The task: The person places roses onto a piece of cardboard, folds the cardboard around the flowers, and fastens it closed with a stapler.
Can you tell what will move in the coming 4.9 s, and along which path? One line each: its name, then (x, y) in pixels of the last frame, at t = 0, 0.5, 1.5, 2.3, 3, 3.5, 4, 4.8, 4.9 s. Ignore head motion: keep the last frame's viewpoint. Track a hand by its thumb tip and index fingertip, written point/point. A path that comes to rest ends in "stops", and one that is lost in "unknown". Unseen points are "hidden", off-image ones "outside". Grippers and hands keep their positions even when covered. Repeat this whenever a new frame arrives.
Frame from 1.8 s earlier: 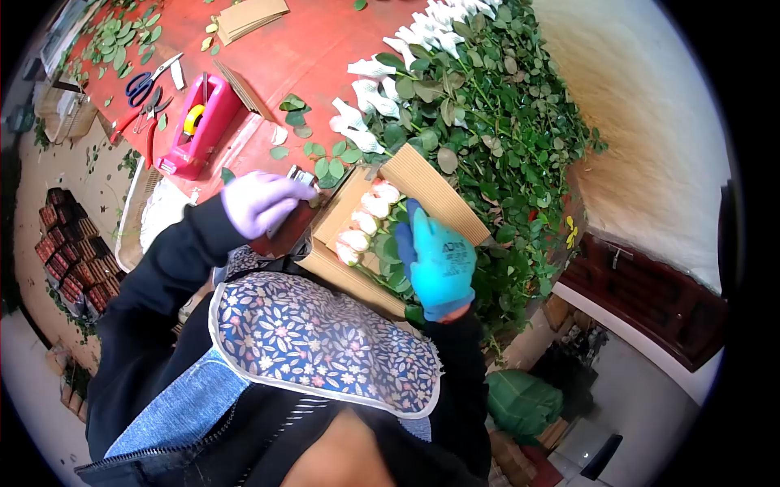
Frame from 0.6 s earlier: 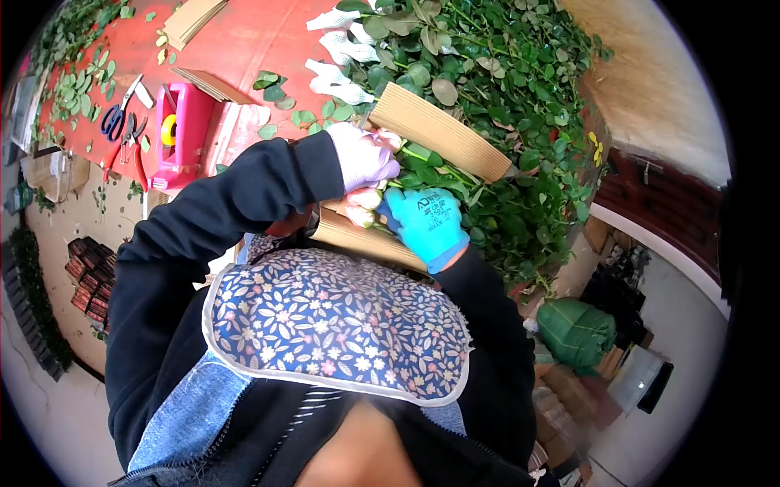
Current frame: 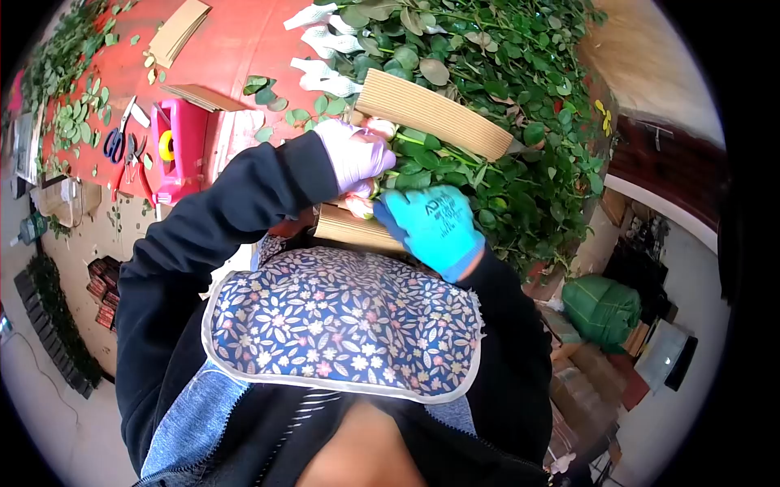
large corrugated cardboard wrapper: (405, 170) (405, 170) (405, 170) (405, 170) (405, 170) (405, 170) (393, 194) (407, 167) (405, 169)
small cardboard insert: (205, 97) (205, 97) (205, 97) (195, 97) (377, 169) (371, 161) (387, 158) (398, 133) (380, 130)
bunch of pink and white roses: (390, 170) (389, 172) (384, 175) (413, 172) (413, 172) (413, 172) (413, 172) hidden hidden
left hand: (367, 178)/(371, 165) (370, 183)/(373, 171) (342, 209)/(353, 191) (165, 113)/(174, 94) (333, 183)/(358, 166) (369, 197)/(379, 157) (373, 195)/(377, 149) (405, 160)/(391, 150) (412, 167)/(411, 149)
right hand: (388, 211)/(398, 208) (393, 212)/(391, 209) (383, 217)/(391, 214) (389, 200)/(394, 176) (405, 185)/(401, 202) (410, 194)/(417, 204) (424, 263)/(417, 243) (425, 172)/(434, 171) (419, 169)/(431, 170)

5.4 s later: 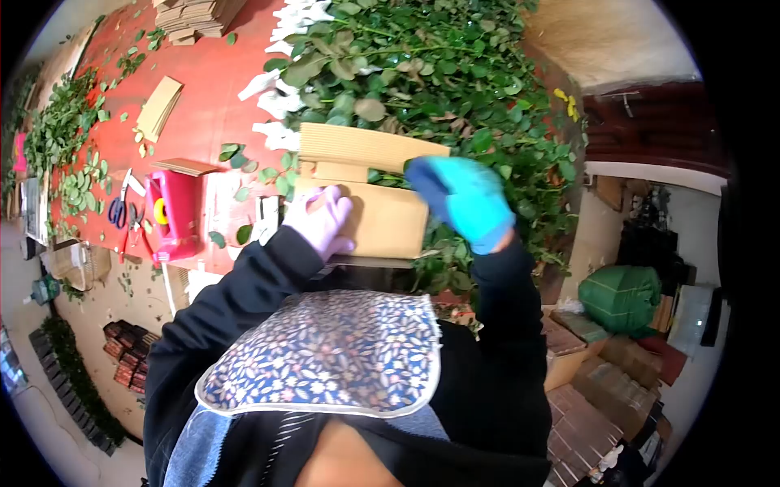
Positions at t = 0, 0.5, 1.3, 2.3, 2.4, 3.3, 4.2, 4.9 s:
large corrugated cardboard wrapper: (366, 195) (363, 196) (367, 192) (354, 195) (348, 193) (343, 202) (358, 194) (362, 197)
metal plier stapler: (267, 219) (267, 219) (267, 219) (267, 219) (267, 219) (267, 219) (266, 208) (248, 196)
left hand: (348, 244)/(345, 209) (338, 246)/(339, 182) (346, 245)/(343, 175) (323, 191)/(312, 172) (304, 190)/(290, 171) (321, 187)/(303, 190) (269, 237)/(244, 198) (222, 203)/(247, 174)
right hand: (419, 179)/(423, 169) (454, 189)/(454, 178) (366, 158)/(370, 119) (368, 182)/(352, 164) (365, 186)/(350, 168) (330, 226)/(322, 172) (340, 235)/(327, 191) (339, 238)/(333, 191)

